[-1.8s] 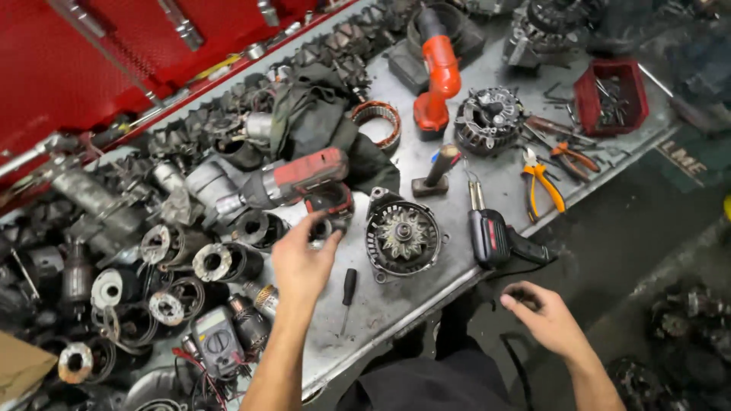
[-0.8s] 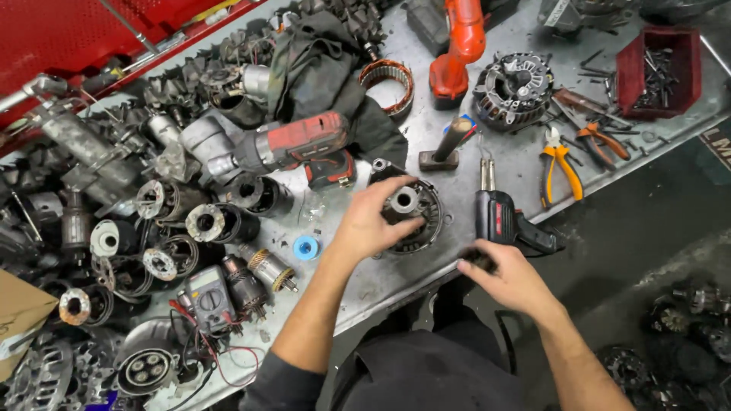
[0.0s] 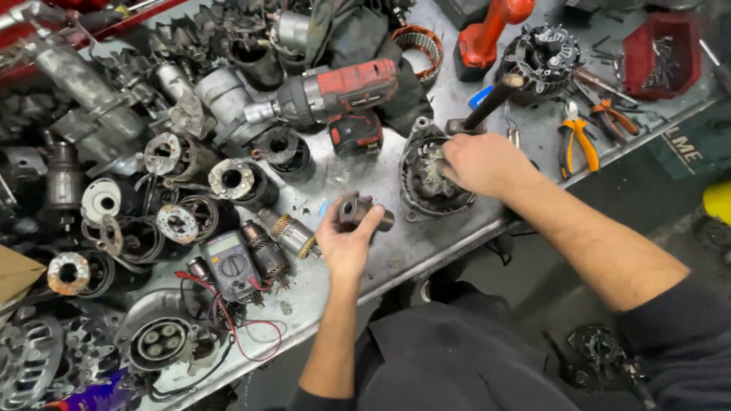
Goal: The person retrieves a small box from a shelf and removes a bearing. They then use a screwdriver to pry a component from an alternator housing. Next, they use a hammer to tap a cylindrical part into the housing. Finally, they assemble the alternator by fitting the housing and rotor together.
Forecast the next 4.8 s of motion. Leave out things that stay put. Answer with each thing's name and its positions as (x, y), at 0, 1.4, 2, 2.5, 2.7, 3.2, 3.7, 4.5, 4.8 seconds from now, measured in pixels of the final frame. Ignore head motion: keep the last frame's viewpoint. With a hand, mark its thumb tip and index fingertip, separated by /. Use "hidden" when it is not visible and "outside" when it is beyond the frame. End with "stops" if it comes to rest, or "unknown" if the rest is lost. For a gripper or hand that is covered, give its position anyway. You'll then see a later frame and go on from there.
cylindrical metal sleeve: (363, 213) (350, 175) (352, 171) (347, 167) stops
alternator front housing with rotor: (437, 175) (437, 175) (437, 175) (434, 161) (439, 157) (433, 156) (431, 139) stops
left hand: (379, 208)/(360, 194) (372, 173)/(351, 161) (366, 175)/(337, 158) (493, 174)/(428, 132) (484, 178)/(438, 129) (477, 192)/(427, 138) (450, 176)/(409, 114) (451, 163)/(408, 107) (450, 167)/(405, 111)
right hand: (443, 167)/(457, 155) (549, 297)/(552, 289) (654, 210)/(639, 168) unknown

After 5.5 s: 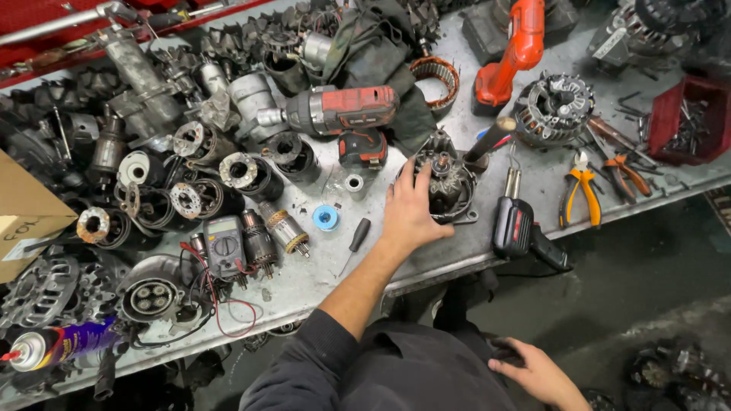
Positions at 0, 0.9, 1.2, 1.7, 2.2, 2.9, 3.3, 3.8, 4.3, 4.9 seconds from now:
alternator front housing with rotor: (443, 183) (435, 196) (433, 199) (429, 199) (429, 196) (434, 194) (433, 198) (431, 199) (428, 184) (428, 184)
left hand: (450, 231)/(425, 162) (445, 203)/(427, 182) (439, 203)/(432, 182) (429, 211)/(432, 181) (427, 210)/(431, 180) (445, 215)/(426, 174) (443, 224)/(433, 177) (454, 225)/(429, 176) (451, 223)/(420, 184) (481, 271)/(476, 267)
right hand: (492, 363)/(491, 344) (496, 356)/(493, 336) (492, 356)/(487, 337) (458, 228)/(445, 176) (457, 237)/(442, 202) (450, 235)/(451, 216) (504, 314)/(503, 298) (498, 333)/(498, 320) (524, 302)/(518, 290) (567, 87)/(589, 91)

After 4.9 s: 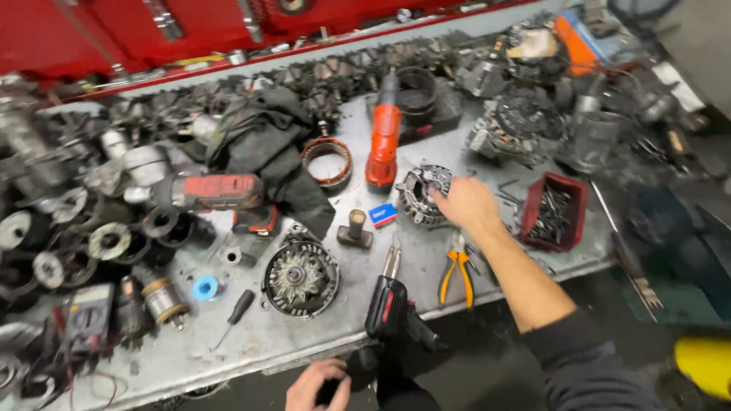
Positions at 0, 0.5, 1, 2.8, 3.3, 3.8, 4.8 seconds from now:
alternator front housing with rotor: (300, 277) (300, 277) (300, 277) (300, 277) (300, 277) (297, 278) (173, 345)
alternator rear housing with stator: (429, 194) (427, 191) (439, 179) hidden hidden (261, 379) (348, 383)
black soldering gun: (389, 308) (389, 308) (389, 308) (404, 264) (407, 242) stops
left hand: (344, 376)/(337, 374) (344, 400)/(337, 399) (341, 390)/(334, 376) unknown
right hand: (432, 194)/(455, 196) (423, 185)/(444, 179) (439, 172)/(469, 171) (418, 290)/(434, 263) (339, 318)/(355, 298) (336, 294)/(318, 295) (364, 367)/(323, 337)

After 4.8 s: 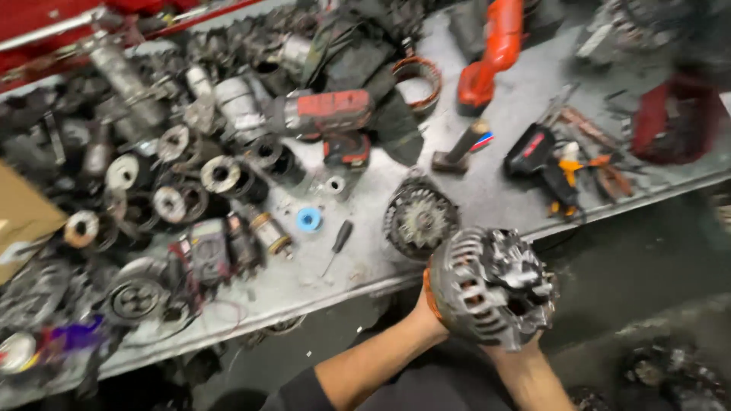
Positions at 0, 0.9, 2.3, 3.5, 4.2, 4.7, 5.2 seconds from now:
alternator rear housing with stator: (491, 287) (408, 288) (411, 269) (442, 312) (452, 347) (434, 275) (426, 224)
left hand: (494, 296)/(504, 269) (347, 271)/(379, 231) (341, 245)/(404, 222) (379, 268)/(406, 244) (392, 317)/(431, 265) (364, 313)/(372, 231) (365, 228)/(383, 182)
right hand: (548, 264)/(487, 238) (474, 260)/(442, 232) (511, 382)/(509, 291) (494, 354)/(490, 261) (501, 257)/(451, 272) (501, 305)/(489, 243) (509, 165)/(447, 165)

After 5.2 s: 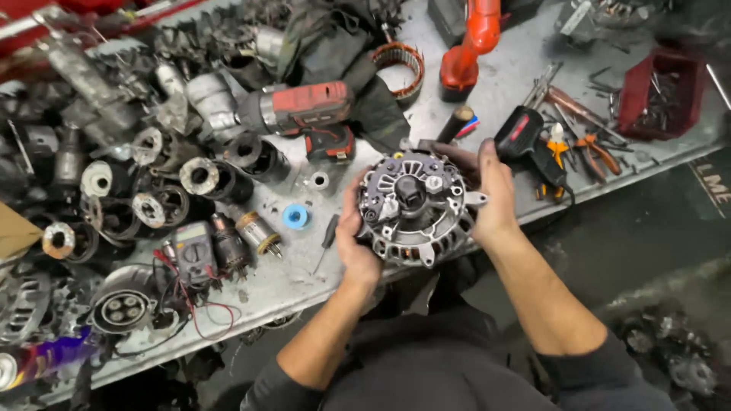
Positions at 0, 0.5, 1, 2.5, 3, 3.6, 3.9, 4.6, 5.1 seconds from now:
alternator front housing with rotor: (385, 197) (385, 197) hidden (402, 211) (412, 210) (410, 207) (411, 202) (416, 202) (417, 198)
alternator rear housing with stator: (416, 207) (417, 203) (426, 204) (429, 209) (431, 214) stops
left hand: (354, 214)/(370, 169) (366, 198)/(383, 160) (375, 196)/(401, 157) (387, 198)/(392, 180) (388, 192)/(398, 178) (386, 183)/(398, 181) (390, 189)/(395, 183) (418, 265)/(379, 196) (427, 259)/(384, 197)
right hand: (492, 140)/(433, 148) (497, 185)/(435, 151) (514, 206)/(449, 163) (460, 226)/(464, 179) (457, 249)/(462, 196) (449, 158)/(432, 173) (445, 166)/(433, 177) (456, 256)/(453, 196) (456, 259)/(454, 195)

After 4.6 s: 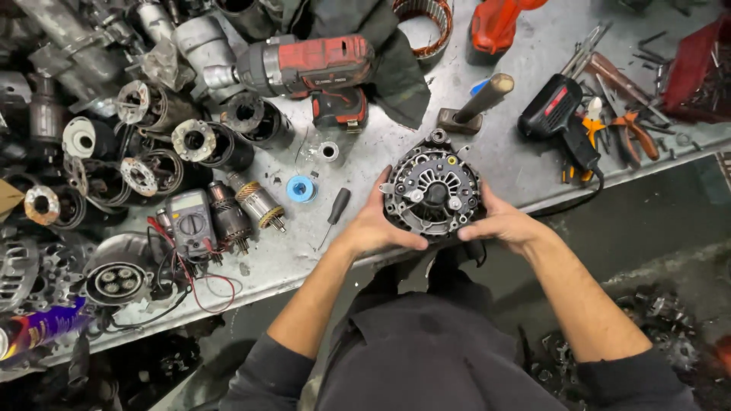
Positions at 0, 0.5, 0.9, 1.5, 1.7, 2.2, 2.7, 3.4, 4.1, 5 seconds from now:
alternator front housing with rotor: (433, 185) (434, 185) (436, 185) (433, 167) (435, 170) (428, 156) (429, 152) (431, 154) (433, 172) (431, 169)
left hand: (423, 246)/(382, 169) (433, 240)/(388, 171) (428, 241)/(395, 170) (395, 139)/(415, 151) (394, 160)/(395, 158) (394, 168)/(395, 157) (394, 164)/(397, 149) (394, 163)/(397, 149) (401, 161)/(399, 158) (422, 227)/(392, 153)
right hand: (462, 237)/(461, 171) (462, 240)/(463, 171) (464, 243)/(466, 169) (455, 131)/(436, 149) (463, 146)/(448, 159) (466, 157)/(456, 158) (464, 154)/(454, 157) (475, 161)/(465, 160) (439, 230)/(448, 137) (455, 233)/(458, 161)

